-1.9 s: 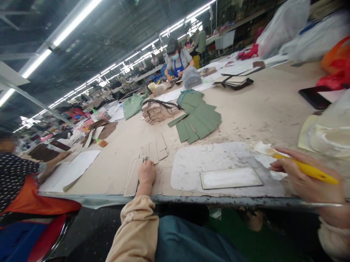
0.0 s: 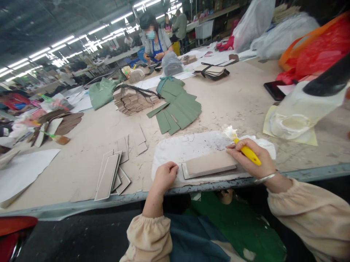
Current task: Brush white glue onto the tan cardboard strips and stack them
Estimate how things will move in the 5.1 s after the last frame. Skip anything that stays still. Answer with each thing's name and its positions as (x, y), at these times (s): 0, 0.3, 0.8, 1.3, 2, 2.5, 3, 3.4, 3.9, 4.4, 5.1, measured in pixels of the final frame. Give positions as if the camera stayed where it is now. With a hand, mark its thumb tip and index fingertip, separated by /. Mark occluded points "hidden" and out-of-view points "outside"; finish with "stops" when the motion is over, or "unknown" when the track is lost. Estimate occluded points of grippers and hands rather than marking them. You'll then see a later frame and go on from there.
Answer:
yellow-handled glue brush: (244, 148) (236, 149) (233, 151) stops
left hand: (176, 167)/(177, 172) (179, 170)/(180, 173) (184, 177)/(181, 175) (184, 177)/(181, 176) (183, 177)/(182, 176) (181, 174)/(181, 175) (182, 173)/(181, 175) (182, 172)/(180, 174) (190, 178)/(186, 161) (189, 179)/(184, 160) (186, 178)/(185, 163)
right hand: (231, 153)/(237, 152) (225, 154)/(230, 153) (222, 155)/(228, 155) (223, 156)/(226, 156) (222, 156)/(226, 156) (222, 156)/(226, 155) (223, 155)/(227, 155) stops

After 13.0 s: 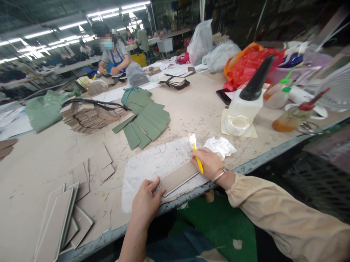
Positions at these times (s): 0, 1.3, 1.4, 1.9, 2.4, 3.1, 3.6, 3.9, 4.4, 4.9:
yellow-handled glue brush: (196, 156) (191, 173) (184, 182) (196, 172) (201, 163) (209, 150) (210, 152) (208, 149) (210, 150) (205, 152)
pale dark-edged backing strip: (179, 178) (179, 178) (179, 178) (179, 177) (180, 174) (178, 169) (182, 172) (136, 167) (97, 190) (55, 214)
tan cardboard strip: (179, 177) (179, 177) (179, 177) (179, 176) (180, 174) (178, 169) (182, 172) (135, 167) (96, 190) (55, 214)
left hand: (162, 187)/(159, 178) (161, 188)/(158, 178) (161, 188)/(158, 179) (164, 188)/(160, 179) (166, 186)/(161, 178) (163, 183)/(166, 178) (156, 183)/(165, 181) (109, 189)/(118, 186) unknown
right hand: (193, 159)/(193, 160) (186, 190)/(188, 180) (181, 202)/(182, 187) (192, 186)/(193, 177) (196, 171)/(197, 168) (201, 156)/(207, 154) (199, 155)/(206, 152) (198, 155)/(204, 149) (200, 156)/(204, 152) (197, 160)/(198, 156)

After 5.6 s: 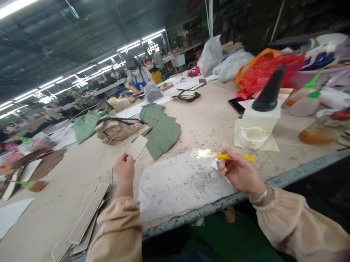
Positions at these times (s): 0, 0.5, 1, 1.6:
yellow-handled glue brush: (225, 156) (233, 155) (213, 180) (190, 193)
green strip with pale underside: (136, 148) (183, 189) (188, 193) (181, 199)
left hand: (131, 158)/(134, 158) (163, 201)/(165, 199) (173, 208)/(171, 190) (175, 211)/(170, 194)
right hand: (229, 152)/(224, 156) (249, 143)/(235, 155) (206, 180)/(206, 179) (186, 195)/(187, 195)

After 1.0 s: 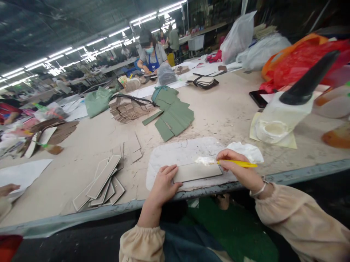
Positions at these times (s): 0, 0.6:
yellow-handled glue brush: (227, 162) (200, 171)
green strip with pale underside: (197, 172) (191, 176)
right hand: (220, 162)/(219, 161) (196, 173)/(198, 173)

